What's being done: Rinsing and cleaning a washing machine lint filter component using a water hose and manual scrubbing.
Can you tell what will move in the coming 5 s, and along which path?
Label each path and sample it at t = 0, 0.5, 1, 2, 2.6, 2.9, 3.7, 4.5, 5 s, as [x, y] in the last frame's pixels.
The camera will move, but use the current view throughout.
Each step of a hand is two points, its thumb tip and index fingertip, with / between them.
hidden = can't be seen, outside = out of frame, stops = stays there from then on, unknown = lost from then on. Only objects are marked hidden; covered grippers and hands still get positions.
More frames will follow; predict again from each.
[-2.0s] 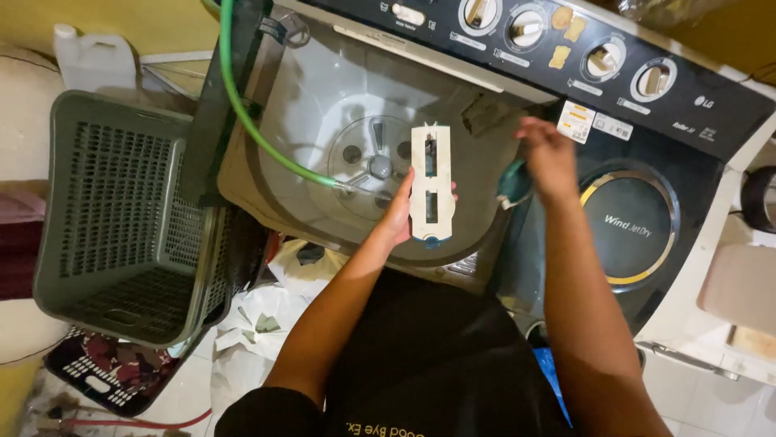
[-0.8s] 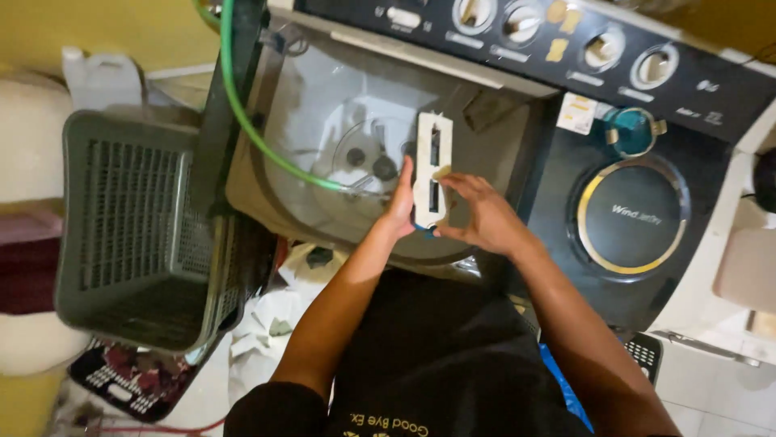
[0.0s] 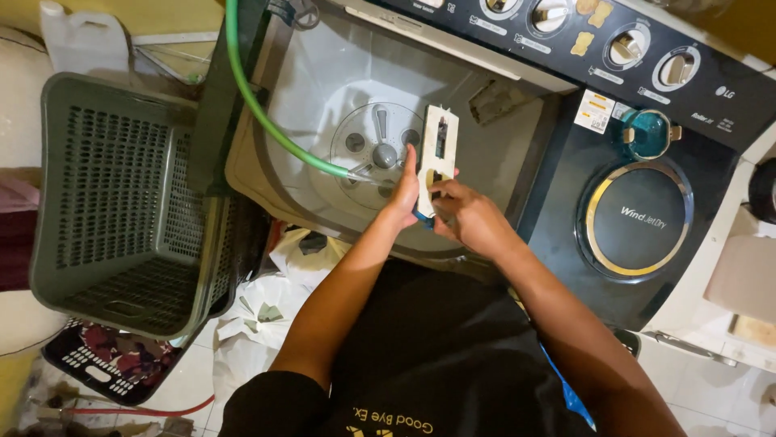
blue lint filter with white hinged cover: [436, 164] [438, 164] [440, 165] [487, 163] [489, 169] [485, 170] [489, 166] stops
left hand: [404, 143]/[454, 162] [418, 120]/[447, 176] [444, 206]/[446, 181] [390, 209]/[426, 192] [392, 206]/[425, 194] [390, 212]/[426, 198] [391, 222]/[427, 204] [395, 214]/[427, 203] [400, 208]/[428, 201]
right hand: [434, 222]/[435, 208] [434, 217]/[440, 206] [435, 209]/[437, 199] [627, 117]/[621, 126] [509, 180]/[531, 154] [462, 194]/[492, 163] [463, 177]/[485, 166] [466, 182]/[478, 174] [474, 196]/[482, 184]

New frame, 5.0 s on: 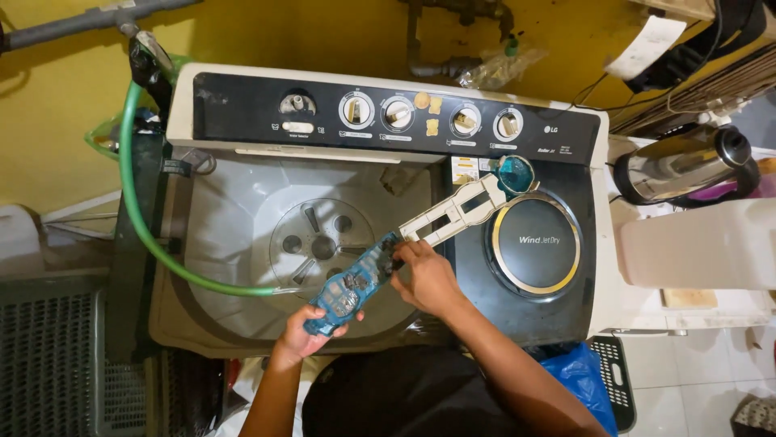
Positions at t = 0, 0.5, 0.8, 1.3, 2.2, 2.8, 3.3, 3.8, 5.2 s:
right hand: [392, 274]/[395, 261] [392, 276]/[392, 257] [396, 268]/[395, 253] [350, 289]/[359, 272] [368, 288]/[359, 266] [368, 290]/[366, 278] [375, 282]/[369, 263] [377, 283]/[366, 258] [400, 262]/[383, 244]

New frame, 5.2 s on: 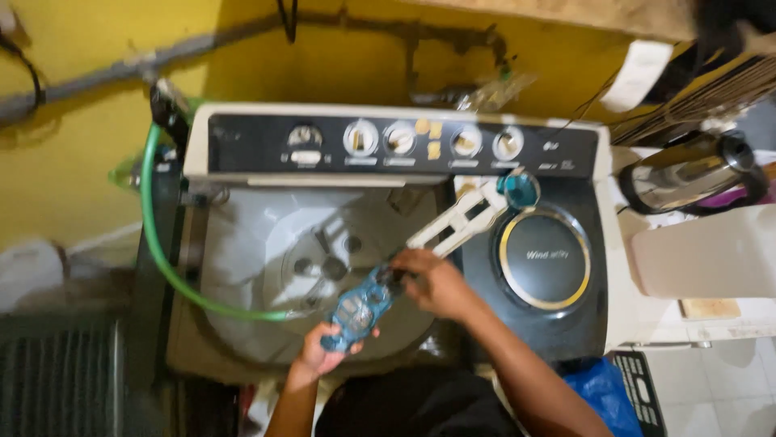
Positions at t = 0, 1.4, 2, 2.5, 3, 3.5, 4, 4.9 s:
blue lint filter with white hinged cover: [403, 256] [411, 235] [412, 224] [416, 216] stops
left hand: [336, 329]/[365, 307] [341, 319]/[372, 312] [347, 308]/[377, 307] [355, 301]/[378, 293] [361, 299]/[383, 286] [360, 300]/[388, 298] [358, 300]/[382, 290] [361, 296]/[381, 283]
right hand: [409, 282]/[392, 265] [413, 251]/[402, 233] [414, 239]/[405, 217] [418, 237]/[418, 213] [419, 229]/[418, 208] [415, 228]/[419, 205] [408, 239]/[415, 211] [409, 241]/[423, 211]

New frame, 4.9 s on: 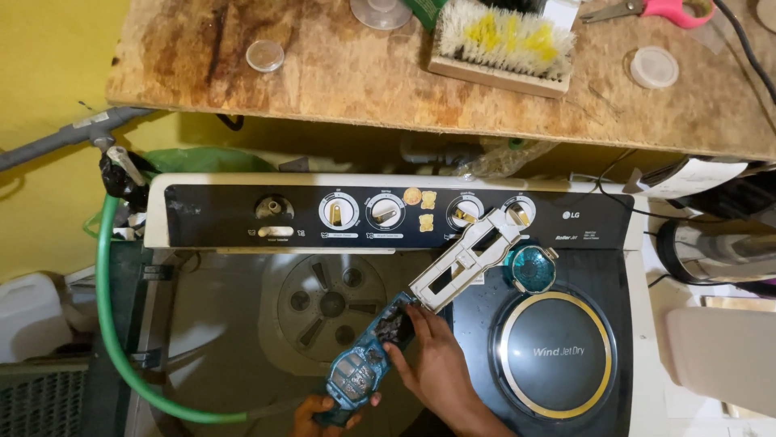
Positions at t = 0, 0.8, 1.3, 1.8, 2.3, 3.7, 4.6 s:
right hand: [388, 345]/[408, 304] [382, 339]/[405, 302] [389, 338]/[410, 302] [382, 344]/[394, 314] [378, 339]/[390, 305] [378, 336]/[382, 321] [391, 346]/[385, 319]

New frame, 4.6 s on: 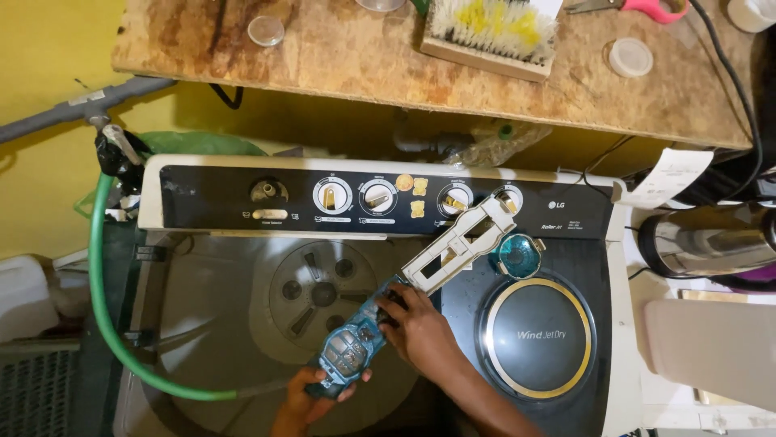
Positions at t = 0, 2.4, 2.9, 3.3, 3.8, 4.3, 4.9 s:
blue lint filter with white hinged cover: [401, 283] hidden [396, 300] [403, 296] [397, 298] [396, 312] [393, 315]
right hand: [383, 326]/[377, 300] outside [390, 318]/[392, 296] [393, 335]/[393, 318] [384, 313]/[387, 310] [367, 359]/[362, 353] [376, 354]/[373, 349]

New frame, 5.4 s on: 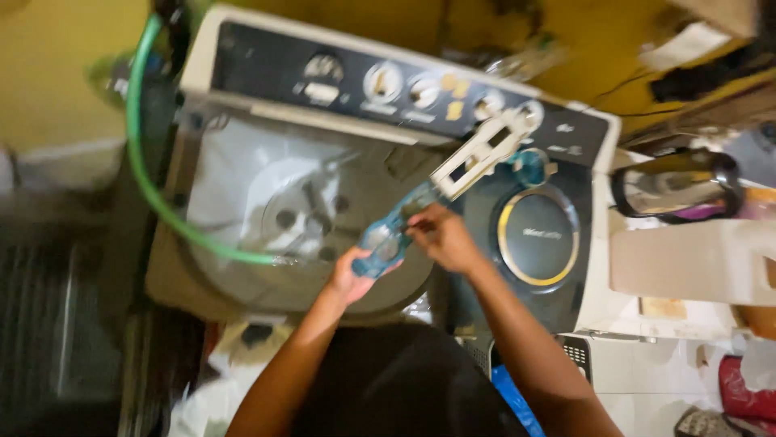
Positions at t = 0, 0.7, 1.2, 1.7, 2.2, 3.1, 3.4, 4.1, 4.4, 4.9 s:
blue lint filter with white hinged cover: [433, 189] [427, 194] [420, 193] [423, 191] [402, 206] [346, 235] [348, 228] [332, 244] [341, 251] [359, 230]
left hand: [372, 251]/[384, 233] [364, 244]/[381, 230] [366, 251]/[376, 239] [360, 249]/[381, 240] [368, 277]/[370, 242] [332, 282]/[344, 248] [345, 278]/[344, 247] [328, 264]/[324, 255] [326, 265]/[327, 250] [325, 264]/[318, 246]
right hand: [411, 232]/[409, 221] [397, 233]/[400, 228] [395, 231]/[398, 230] [406, 227]/[409, 224] [398, 194]/[399, 179] [83, 49]/[71, 26] [80, 47]/[71, 19] [371, 237]/[378, 241] [358, 222]/[368, 238] [358, 235]/[360, 232]

